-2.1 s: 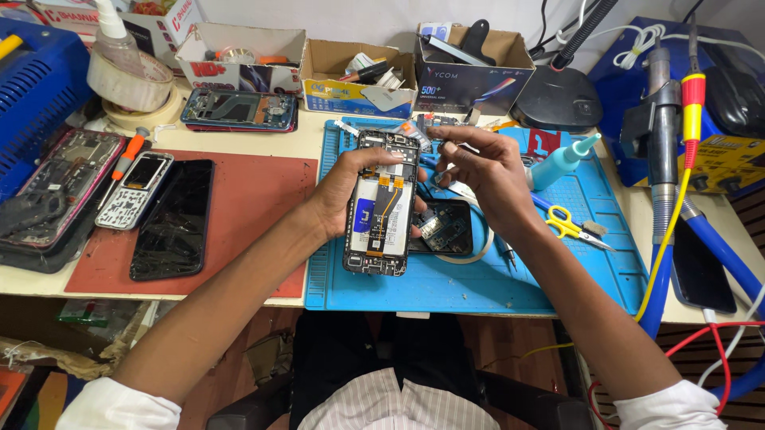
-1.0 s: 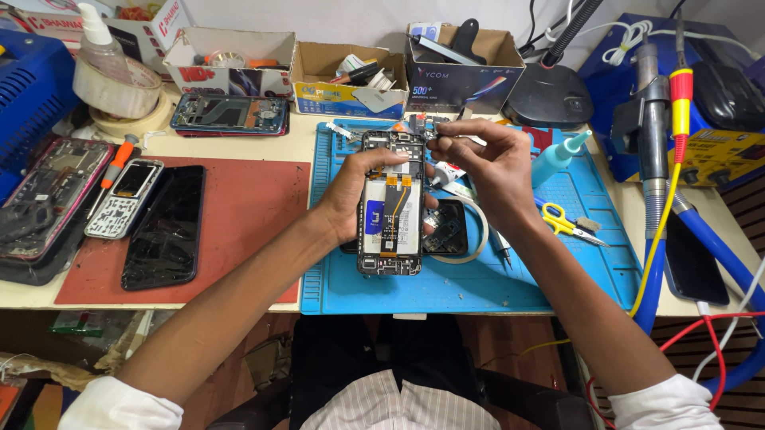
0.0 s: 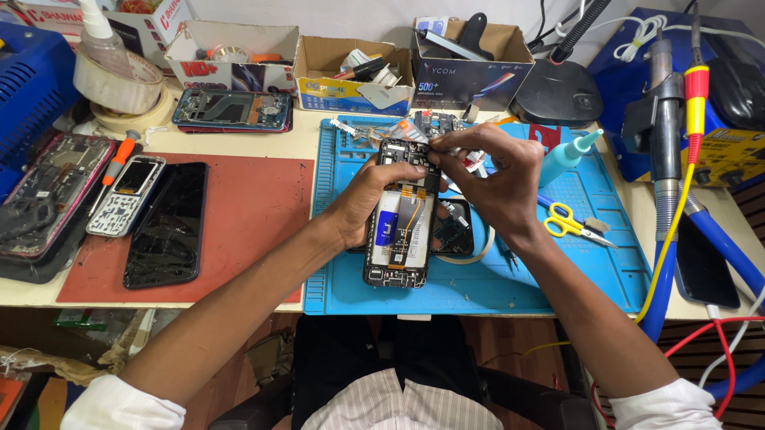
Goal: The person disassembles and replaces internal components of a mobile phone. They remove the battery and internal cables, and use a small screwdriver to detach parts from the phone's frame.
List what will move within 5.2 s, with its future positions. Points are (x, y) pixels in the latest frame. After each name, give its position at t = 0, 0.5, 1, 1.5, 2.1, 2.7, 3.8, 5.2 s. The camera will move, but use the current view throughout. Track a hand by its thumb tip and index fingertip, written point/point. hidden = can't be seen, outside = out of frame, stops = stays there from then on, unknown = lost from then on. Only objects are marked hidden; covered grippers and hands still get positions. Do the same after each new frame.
opened phone frame with battery: (402, 213) (402, 215) (401, 214) (403, 216) (403, 218) (404, 220) (399, 230) (401, 233)
left hand: (421, 170)/(439, 164) (423, 168)/(438, 165) (423, 152)/(435, 157) (422, 152)/(437, 152) (427, 155)/(439, 155) (416, 145)/(440, 157) (404, 139)/(438, 170) (402, 139)/(444, 173)
right hand: (436, 157)/(439, 142) (434, 159)/(437, 143) (431, 160)/(437, 143) (456, 136)/(449, 108) (438, 155)/(432, 145) (440, 157)/(434, 152) (433, 166)/(430, 166) (430, 168)/(426, 165)

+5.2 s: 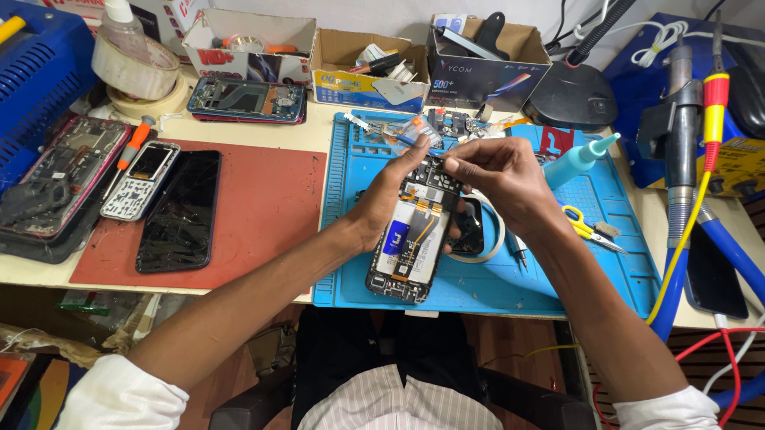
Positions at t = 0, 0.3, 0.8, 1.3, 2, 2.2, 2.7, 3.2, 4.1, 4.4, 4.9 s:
left hand: (421, 135)/(461, 172) (421, 134)/(464, 178) (419, 131)/(458, 149) (416, 129)/(453, 150) (425, 135)/(452, 143) (425, 137)/(453, 143) (421, 134)/(448, 145) (419, 131)/(454, 149) (417, 132)/(456, 162) (419, 131)/(456, 162) (416, 133)/(445, 158)
right hand: (447, 165)/(442, 162) (474, 146)/(474, 137) (454, 158)/(457, 115) (453, 161)/(473, 109) (453, 168)/(462, 129) (453, 168)/(467, 130) (455, 165)/(455, 132) (468, 141)/(449, 123) (478, 145)/(455, 120) (460, 155)/(452, 129) (458, 164)/(471, 122)

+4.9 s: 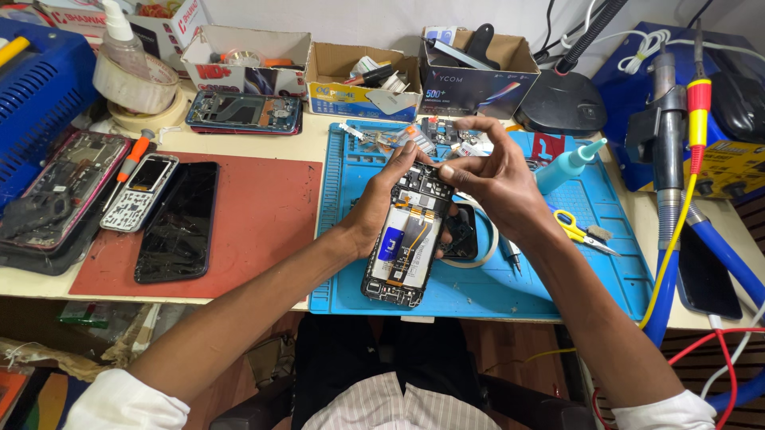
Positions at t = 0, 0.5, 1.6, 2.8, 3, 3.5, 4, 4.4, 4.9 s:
opened phone frame with battery: (408, 234) (410, 232) (409, 237) (374, 174) (373, 160) (418, 200) (376, 183) (334, 178) (326, 197)
left hand: (405, 142)/(434, 165) (404, 141)/(434, 156) (407, 144)/(435, 161) (304, 116)/(366, 116) (288, 112)/(333, 92) (358, 106)/(446, 143) (395, 153)/(429, 120) (354, 128)/(381, 117) (356, 123)/(373, 128)
right hand: (447, 171)/(459, 130) (451, 159)/(443, 133) (449, 175)/(469, 148) (434, 181)/(418, 173) (433, 181)/(416, 163) (474, 156)/(450, 153) (459, 137)/(450, 122) (377, 239)/(366, 225) (365, 247)/(366, 232)

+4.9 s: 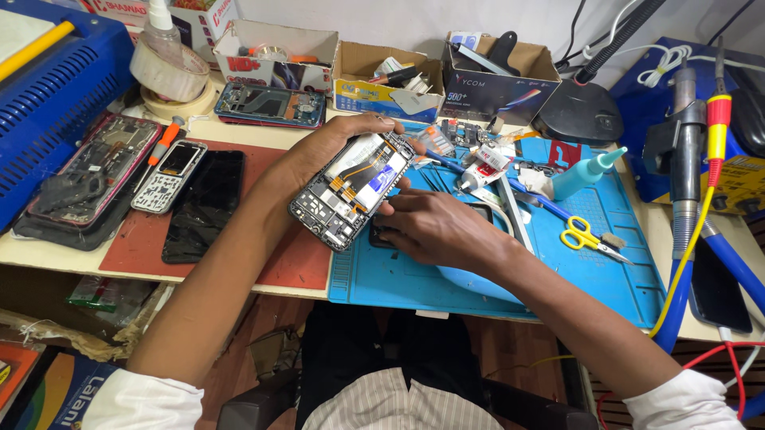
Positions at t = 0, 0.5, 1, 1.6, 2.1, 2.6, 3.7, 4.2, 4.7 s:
opened phone frame with battery: (353, 189) (354, 189) (356, 200) (368, 215) (362, 224) (352, 214) (362, 220) (366, 221) (363, 206)
small black phone component: hidden hidden (434, 189) (441, 185) (432, 197) (419, 194) (430, 187) (434, 191) (439, 186)
left hand: (388, 119)/(402, 126) (389, 118)/(401, 129) (418, 149)/(421, 159) (434, 187)/(434, 186) (428, 196)/(430, 196) (418, 184)/(418, 183) (429, 186)/(427, 189) (433, 185)/(433, 191) (424, 158)/(423, 164)
right hand: (386, 241)/(387, 227) (391, 238)/(389, 229) (441, 191)/(437, 188) (452, 188)/(445, 166) (444, 196)/(440, 191) (444, 206)/(424, 194) (438, 191)/(437, 180) (441, 197)/(446, 186) (459, 190)/(460, 183)

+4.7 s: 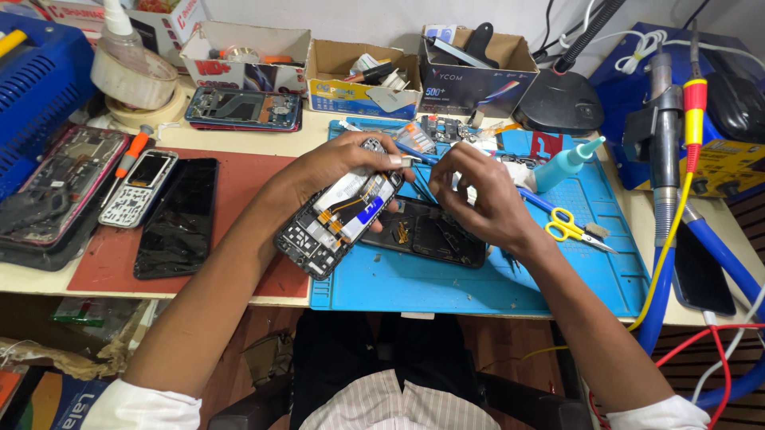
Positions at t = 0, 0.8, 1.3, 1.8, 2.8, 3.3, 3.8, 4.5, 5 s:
opened phone frame with battery: (339, 211) (356, 219) (363, 219) (364, 218) (381, 221) stops
small black phone component: (416, 186) (423, 177) (429, 172) (428, 175) (453, 157) (456, 148) (451, 157) (427, 169) (424, 175)
left hand: (399, 158)/(399, 164) (417, 175)/(419, 176) (420, 172)/(428, 171) (420, 176)/(423, 173) (426, 186)/(432, 169) (421, 184)/(430, 160) (422, 180)/(427, 158) (414, 142)/(430, 154) (417, 166)/(427, 158)
right hand: (438, 190)/(438, 182) (431, 185)/(434, 170) (440, 181)/(439, 167) (436, 185)/(437, 171) (459, 170)/(465, 151) (465, 167)/(472, 143) (464, 161)/(453, 147) (436, 182)/(440, 168) (433, 185)/(432, 172)

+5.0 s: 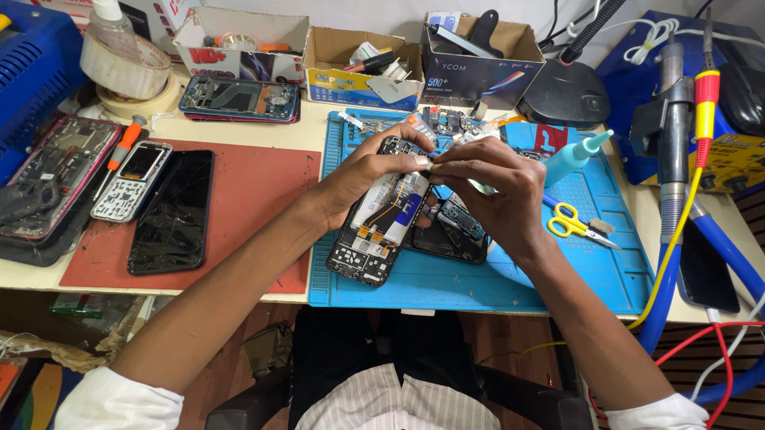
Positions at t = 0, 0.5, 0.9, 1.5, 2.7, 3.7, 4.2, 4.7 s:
opened phone frame with battery: (380, 213) (382, 211) (383, 211) (385, 212) (389, 216) (389, 226) (388, 223) (412, 108)
left hand: (421, 161)/(431, 152) (420, 152)/(431, 150) (421, 151)/(430, 151) (421, 154)/(430, 152) (429, 174)/(428, 150) (431, 201)/(424, 162) (428, 181)/(428, 166) (401, 123)/(406, 111)
right hand: (436, 180)/(436, 167) (438, 175)/(439, 164) (448, 167)/(443, 154) (447, 169)/(442, 153) (447, 178)/(442, 155) (449, 181)/(435, 175) (449, 190)/(442, 179) (485, 151)/(479, 150)

